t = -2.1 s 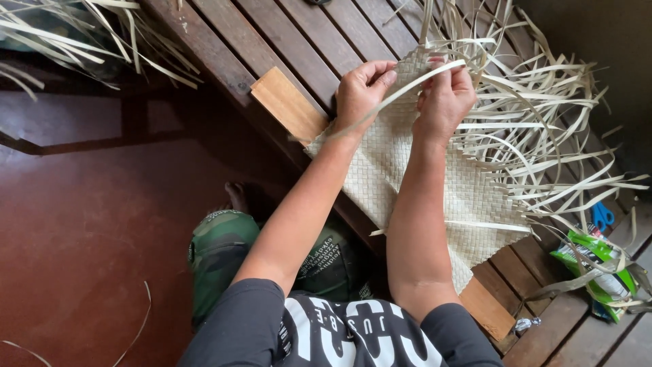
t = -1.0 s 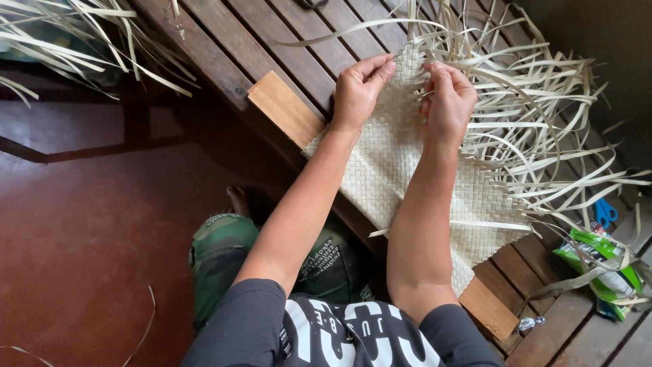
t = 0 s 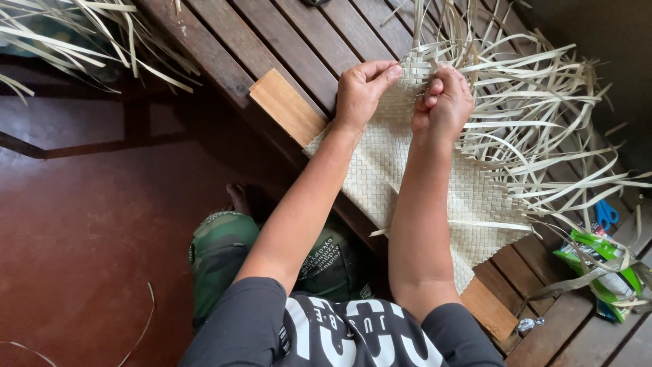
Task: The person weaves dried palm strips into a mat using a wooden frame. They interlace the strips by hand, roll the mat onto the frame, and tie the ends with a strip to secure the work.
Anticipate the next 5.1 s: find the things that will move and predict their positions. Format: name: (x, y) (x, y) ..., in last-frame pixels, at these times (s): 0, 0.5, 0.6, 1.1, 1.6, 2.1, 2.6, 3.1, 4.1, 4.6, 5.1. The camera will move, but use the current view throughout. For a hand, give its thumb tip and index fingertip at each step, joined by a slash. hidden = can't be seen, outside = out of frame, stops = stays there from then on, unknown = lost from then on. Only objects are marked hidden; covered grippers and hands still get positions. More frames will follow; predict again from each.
left hand: (402, 70)/(402, 63) (400, 70)/(401, 63) (400, 70)/(402, 63) (411, 63)/(410, 54) (409, 66)/(411, 60) (411, 70)/(412, 60) (411, 68)/(412, 57) (408, 65)/(410, 59) (416, 55)/(419, 45) (426, 47)/(426, 43) (431, 49)/(433, 46)
right hand: (439, 69)/(442, 66) (464, 55)/(441, 62) (451, 52)/(432, 57) (443, 55)/(439, 58) (441, 65)/(444, 66) (431, 61)/(435, 56) (432, 57)/(429, 61) (430, 61)/(434, 66) (436, 54)/(424, 52) (443, 52)/(442, 52) (446, 51)/(445, 53)

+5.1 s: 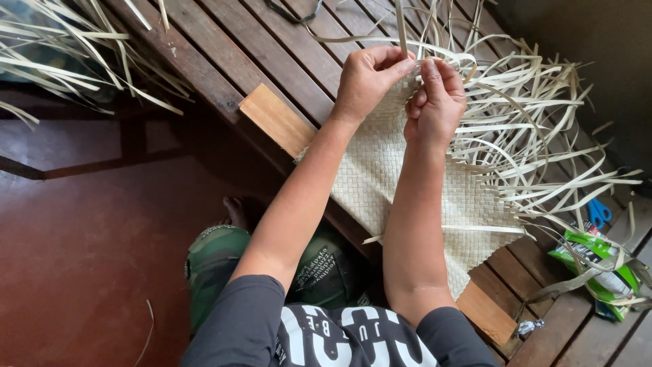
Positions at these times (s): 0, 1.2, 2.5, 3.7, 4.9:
woven palm mat: (413, 183) (410, 169) (404, 182) (406, 196) (411, 178)
flat wooden slat: (377, 215) (377, 215) (377, 215) (384, 222) (389, 204)
left hand: (414, 62)/(416, 59) (367, 192)/(378, 177) (356, 197)/(365, 178) (358, 196)/(370, 199) (357, 187)/(355, 178)
right hand: (429, 62)/(428, 64) (446, 85)/(445, 93) (490, 243)/(484, 244) (435, 288)/(448, 272) (471, 271)/(467, 254)

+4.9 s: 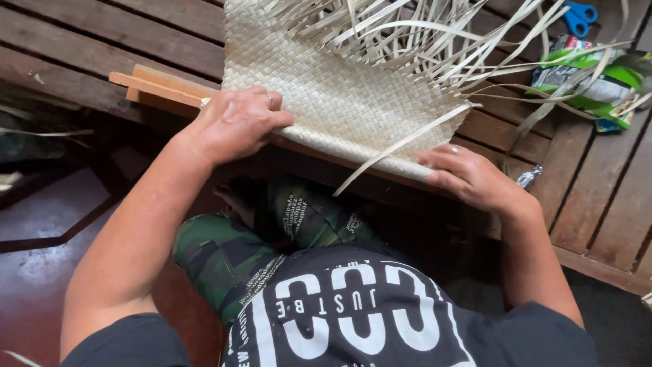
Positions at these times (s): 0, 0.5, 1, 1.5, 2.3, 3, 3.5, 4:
woven palm mat: (331, 102) (344, 98) (341, 103) (339, 96) (335, 93) (333, 94) (341, 94) (334, 104)
flat wooden slat: (321, 140) (337, 123) (340, 124) (338, 121) (338, 118) (318, 112) (324, 110) (331, 115)
left hand: (283, 137)/(275, 129) (287, 124)/(292, 87) (291, 141)/(302, 93) (309, 139)/(307, 83) (257, 113)/(255, 72) (317, 134)/(315, 95) (329, 133)/(321, 92) (326, 127)/(323, 90)
right hand: (427, 171)/(422, 154) (401, 143)/(413, 129) (404, 145)/(413, 133) (384, 164)/(398, 123) (339, 149)/(345, 114) (352, 136)/(351, 107) (423, 166)/(426, 137) (418, 172)/(426, 141)

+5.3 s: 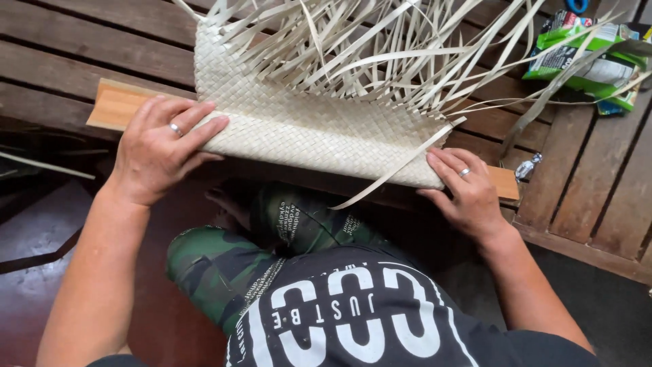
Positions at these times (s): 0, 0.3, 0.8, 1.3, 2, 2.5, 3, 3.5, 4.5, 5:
woven palm mat: (316, 131) (319, 130) (321, 125) (322, 123) (321, 125) (324, 134) (326, 132) (331, 133) (332, 143) (338, 146)
flat wooden slat: (309, 145) (316, 143) (307, 138) (321, 126) (323, 124) (321, 134) (320, 132) (326, 133) (335, 145) (338, 147)
left hand: (225, 152)/(222, 119) (218, 136)/(216, 117) (205, 134)/(219, 108) (210, 119)/(220, 97) (237, 139)/(217, 83) (267, 153)/(248, 96) (285, 151)/(277, 107) (281, 151)/(287, 107) (282, 168)/(286, 124) (284, 170)/(288, 128)
right hand: (419, 188)/(431, 155) (427, 181)/(429, 155) (426, 181)/(434, 145) (426, 171)/(444, 124) (427, 144)/(451, 128) (428, 149)/(445, 132) (413, 176)/(439, 135) (436, 186)/(470, 138) (424, 189)/(439, 148) (424, 183)/(437, 147)

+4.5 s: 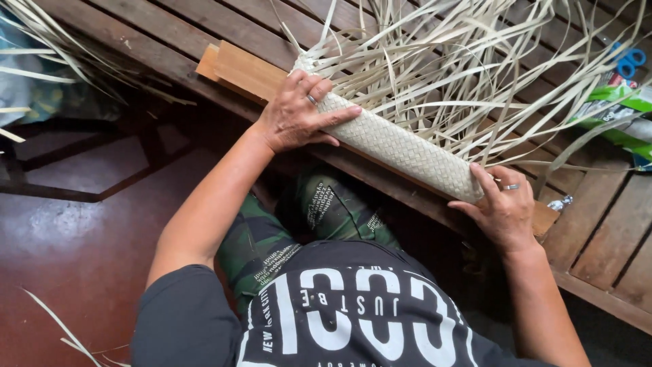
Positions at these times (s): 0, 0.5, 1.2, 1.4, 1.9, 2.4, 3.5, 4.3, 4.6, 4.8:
woven palm mat: (385, 140) (390, 142) (389, 139) (387, 138) (382, 138) (378, 133) stops
flat wooden slat: (387, 142) (390, 143) (382, 137) (383, 136) (377, 137) (376, 133) stops
dark knotted palm tie: (581, 141) (581, 141) (581, 141) (581, 141) (581, 141) (581, 141) (534, 170) (538, 172) (549, 179) (543, 176)
left hand: (340, 147)/(359, 110) (341, 150)/(359, 113) (344, 143)/(362, 109) (346, 144)/(361, 109) (367, 153)/(383, 123) (367, 151)/(381, 118) (410, 187)/(424, 150) (465, 207)/(498, 182) (468, 209)/(488, 179) (465, 210)/(488, 184)
right hand: (451, 204)/(475, 168) (452, 198)/(474, 167) (464, 211)/(501, 174) (469, 207)/(502, 172) (479, 214)/(507, 176) (564, 200)/(590, 186) (507, 220)/(530, 202) (534, 221)/(543, 205) (546, 227)/(549, 223) (531, 226)/(534, 224)

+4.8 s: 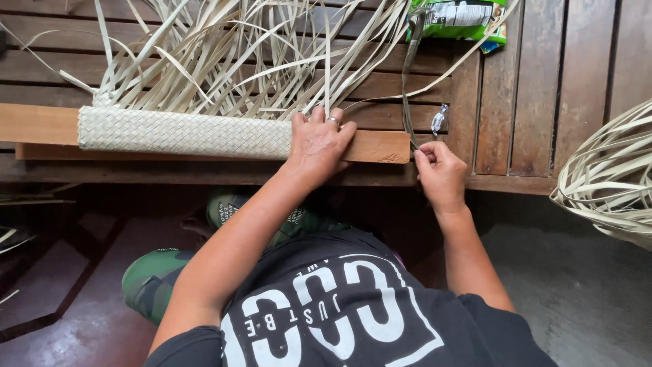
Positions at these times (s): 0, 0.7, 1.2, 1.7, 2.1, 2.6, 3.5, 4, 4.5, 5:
dark knotted palm tie: (406, 102) (352, 140) (346, 137) (346, 137) (346, 137) (345, 128) (333, 159) (346, 143) (333, 139) (333, 135)
left hand: (343, 168)/(345, 134) (345, 158)/(346, 131) (341, 163)/(344, 131) (341, 163)/(343, 130) (341, 163)/(342, 130) (342, 164)/(341, 131) (354, 133)/(352, 129) (353, 152)/(341, 142) (349, 136)/(335, 132) (354, 142)/(340, 125)
right hand: (419, 154)/(421, 150) (366, 182)/(361, 176) (395, 109)/(400, 105) (393, 93)/(392, 94) (394, 86)/(394, 86) (406, 83)/(405, 80) (340, 183)/(335, 185) (358, 127)/(361, 122) (344, 135)/(342, 131) (348, 136)/(345, 135)

